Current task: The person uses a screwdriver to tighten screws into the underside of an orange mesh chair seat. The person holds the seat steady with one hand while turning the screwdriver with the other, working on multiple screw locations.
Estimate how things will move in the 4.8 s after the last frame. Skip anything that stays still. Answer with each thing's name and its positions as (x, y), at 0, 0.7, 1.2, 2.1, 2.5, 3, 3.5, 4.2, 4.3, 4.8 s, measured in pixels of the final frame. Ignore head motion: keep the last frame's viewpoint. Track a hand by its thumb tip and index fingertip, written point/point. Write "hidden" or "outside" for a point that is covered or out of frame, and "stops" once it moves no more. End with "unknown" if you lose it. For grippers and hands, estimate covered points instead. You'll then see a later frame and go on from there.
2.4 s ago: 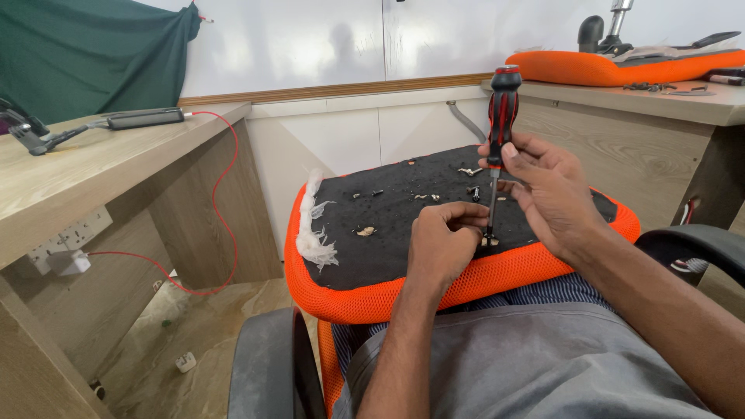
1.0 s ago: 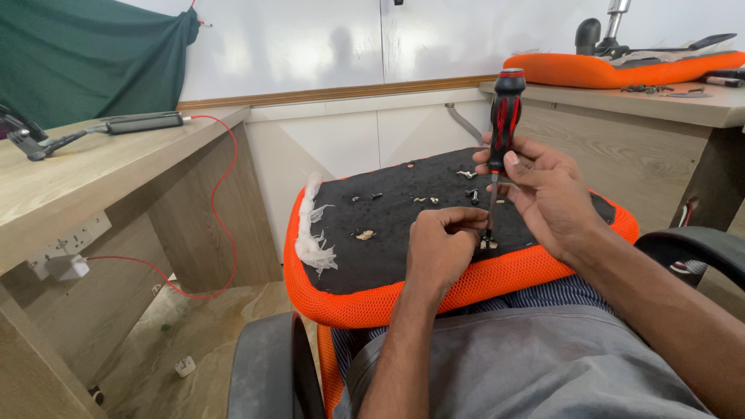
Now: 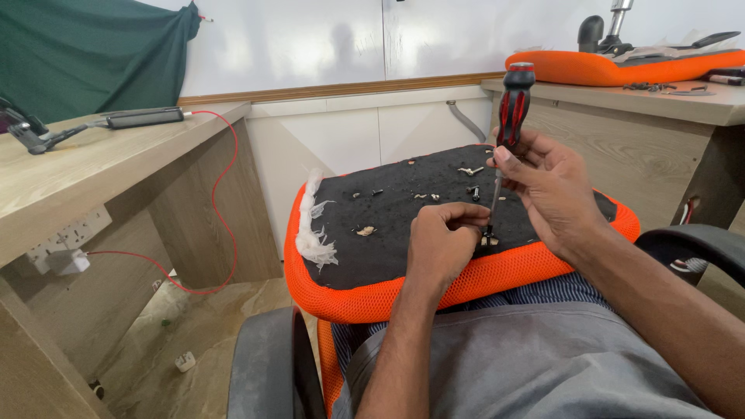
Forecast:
left hand: (468, 233)/(486, 211) (467, 232)/(486, 208) (476, 228)/(489, 209) (477, 228)/(489, 210) (478, 228)/(490, 210) (478, 228)/(490, 211) (478, 227)/(490, 212) (481, 225)/(489, 212) (482, 225)/(490, 212) (486, 239)/(486, 219)
right hand: (500, 151)/(494, 134) (496, 157)/(490, 142) (502, 156)/(500, 134) (510, 146)/(500, 134) (508, 149)/(499, 138) (505, 152)/(495, 139) (505, 153)/(499, 136) (518, 141)/(497, 138) (506, 150)/(494, 139) (515, 143)/(501, 135)

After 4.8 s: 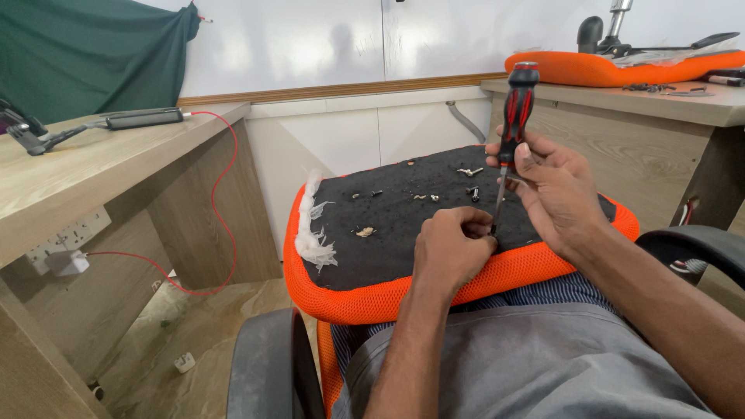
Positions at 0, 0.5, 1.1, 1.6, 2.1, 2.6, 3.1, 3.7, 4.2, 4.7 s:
red and black screwdriver: (511, 135) (541, 131) (497, 209) (527, 198) (540, 195) (546, 189) (573, 178) (587, 186) (596, 182) (603, 183)
dark screw with washer: (492, 234) (489, 232) hidden hidden hidden hidden (524, 188) stops
left hand: (486, 240)/(486, 220) (490, 235)/(485, 221) (477, 228)/(463, 213) (466, 223)/(462, 209) (462, 222)/(465, 214) (452, 236)/(451, 224) (364, 231)/(345, 221) (328, 236)/(301, 235) (309, 239)/(292, 237) (305, 225)/(285, 227)
right hand: (515, 145)/(501, 136) (535, 138)/(523, 122) (483, 223)/(466, 202) (506, 213)/(507, 192) (508, 208)/(523, 196) (518, 199)/(530, 188) (549, 186)/(558, 180) (552, 181)/(575, 189) (568, 189)/(587, 193) (570, 185)/(593, 191)

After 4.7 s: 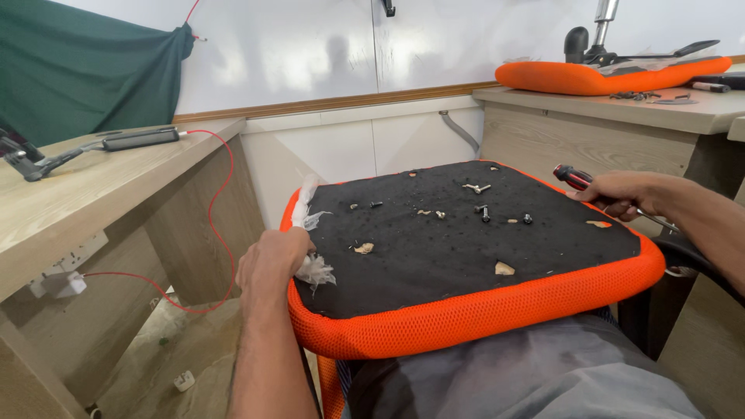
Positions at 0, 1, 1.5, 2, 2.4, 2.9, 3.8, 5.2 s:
red and black screwdriver: (605, 194) (620, 192) (626, 193) (587, 176) (549, 180) (526, 179) (549, 169) (560, 166)
left hand: (306, 246)/(286, 248) (396, 227)/(372, 215) (400, 229)/(379, 220) (400, 228)/(380, 220) (402, 228)/(385, 220) (405, 229)/(389, 223) (538, 206)/(470, 185) (426, 208)/(430, 207)
right hand: (572, 198)/(596, 203) (586, 195)/(613, 204) (590, 196)/(616, 209) (548, 181)/(559, 170) (516, 190)/(523, 171) (500, 187)/(502, 179) (523, 169)/(523, 166) (529, 165)/(537, 169)

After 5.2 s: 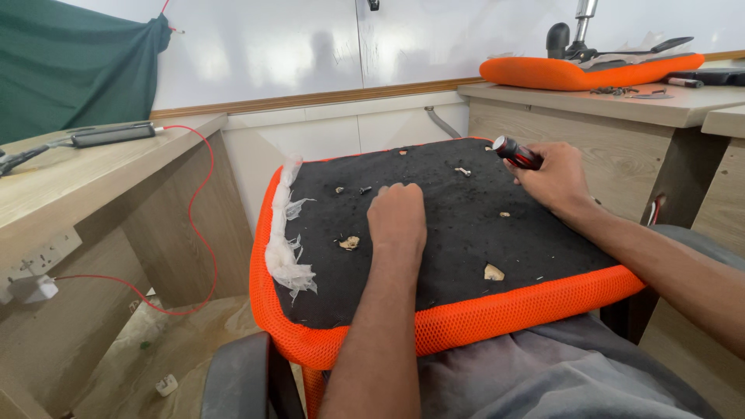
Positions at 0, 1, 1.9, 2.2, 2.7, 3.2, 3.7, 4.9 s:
red and black screwdriver: (538, 164) (555, 172) (543, 183) (542, 182) (550, 119) (572, 93) (561, 96) (551, 103)
left hand: (408, 207)/(412, 206) (422, 234)/(403, 217) (400, 215)/(393, 202) (454, 174)/(446, 163) (511, 201)/(505, 188) (509, 206)/(504, 191) (513, 208)/(507, 199) unknown
right hand: (508, 163)/(516, 167) (520, 178)/(531, 174) (510, 192)/(519, 178) (501, 197)/(522, 182) (536, 98)/(528, 122) (550, 69)/(549, 106) (534, 99)/(534, 114) (525, 107)/(532, 121)

